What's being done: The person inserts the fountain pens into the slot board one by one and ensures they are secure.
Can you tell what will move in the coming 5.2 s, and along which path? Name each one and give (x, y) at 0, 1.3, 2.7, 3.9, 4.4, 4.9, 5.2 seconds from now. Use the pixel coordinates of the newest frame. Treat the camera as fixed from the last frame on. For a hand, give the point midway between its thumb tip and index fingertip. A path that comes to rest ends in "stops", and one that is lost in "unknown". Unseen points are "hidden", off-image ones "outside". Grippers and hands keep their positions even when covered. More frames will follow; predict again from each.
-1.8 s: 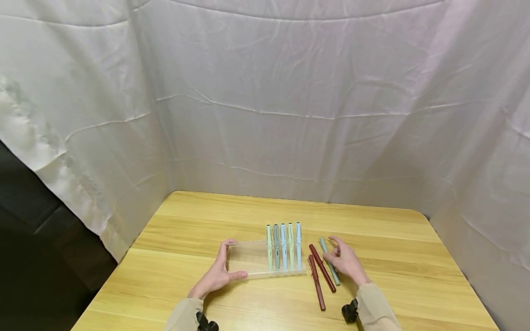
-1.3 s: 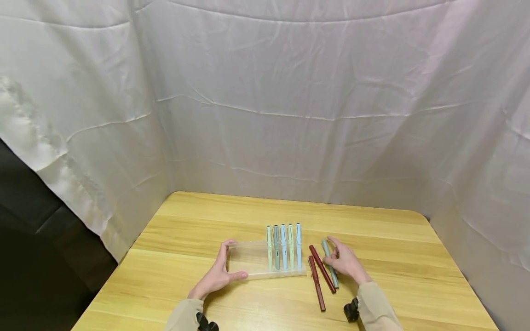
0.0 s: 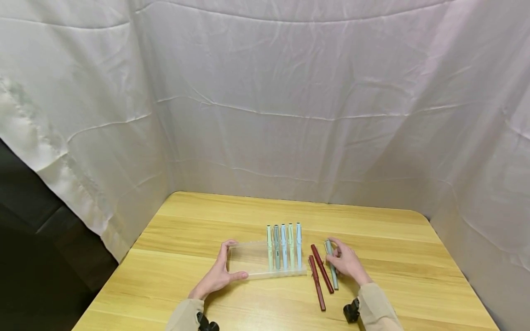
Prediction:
gray-green fountain pen: (332, 266) (332, 255) (306, 247) (280, 246) (271, 248) (266, 251) (264, 251)
right hand: (330, 247) (332, 237) (309, 232) (283, 234) (273, 236) (267, 240) (265, 242)

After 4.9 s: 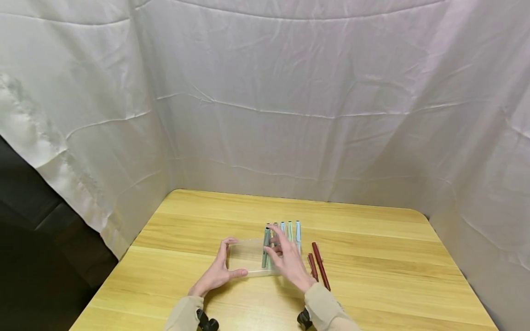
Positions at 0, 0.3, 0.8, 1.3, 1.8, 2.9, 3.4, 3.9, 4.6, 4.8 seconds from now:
right hand: (267, 238) (264, 239) (262, 240) (261, 235) (261, 234) (284, 236) (322, 244) (320, 250) stops

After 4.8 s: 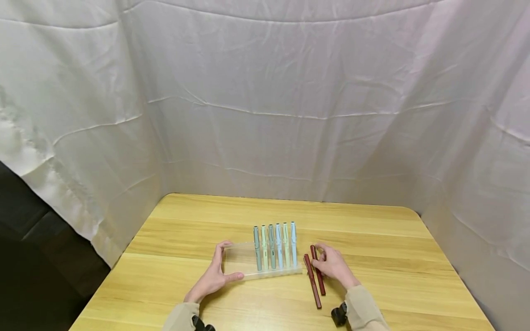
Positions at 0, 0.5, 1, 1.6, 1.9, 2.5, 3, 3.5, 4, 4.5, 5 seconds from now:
dark red fountain pen: (318, 270) (319, 271) (320, 270) (320, 271) (320, 271) (320, 267) (317, 261) (309, 255) (292, 251) (276, 251) (265, 249)
right hand: (315, 252) (316, 254) (317, 253) (319, 253) (319, 253) (318, 248) (316, 244) (309, 240) (292, 239) (278, 239) (266, 238)

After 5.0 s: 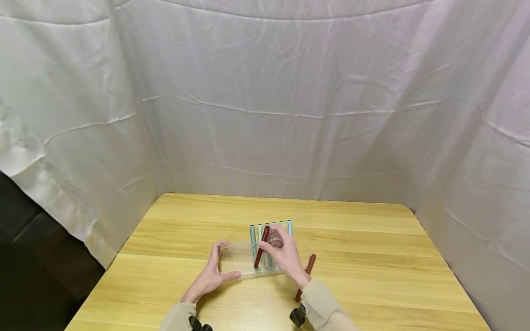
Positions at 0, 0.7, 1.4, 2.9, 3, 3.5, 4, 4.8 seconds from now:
dark red fountain pen: (262, 247) (253, 250) (247, 252) stops
right hand: (263, 237) (252, 241) (246, 240) (244, 235) (243, 235) (245, 233) (272, 235) (317, 249)

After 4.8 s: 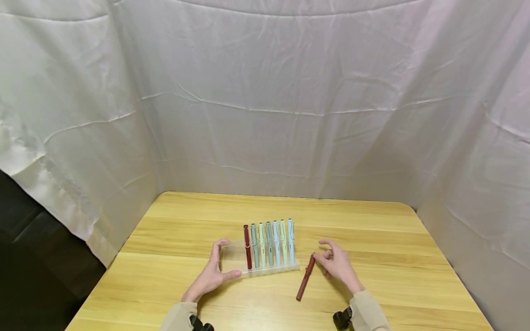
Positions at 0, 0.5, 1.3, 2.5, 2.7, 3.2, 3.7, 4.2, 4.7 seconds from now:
dark red fountain pen: (306, 277) (307, 277) (318, 281) (322, 284) (322, 284) (320, 282) (313, 273) (290, 263) (261, 253)
right hand: (318, 248) (313, 254) (314, 256) (312, 261) (313, 261) (314, 258) (308, 245) (287, 237) (263, 233)

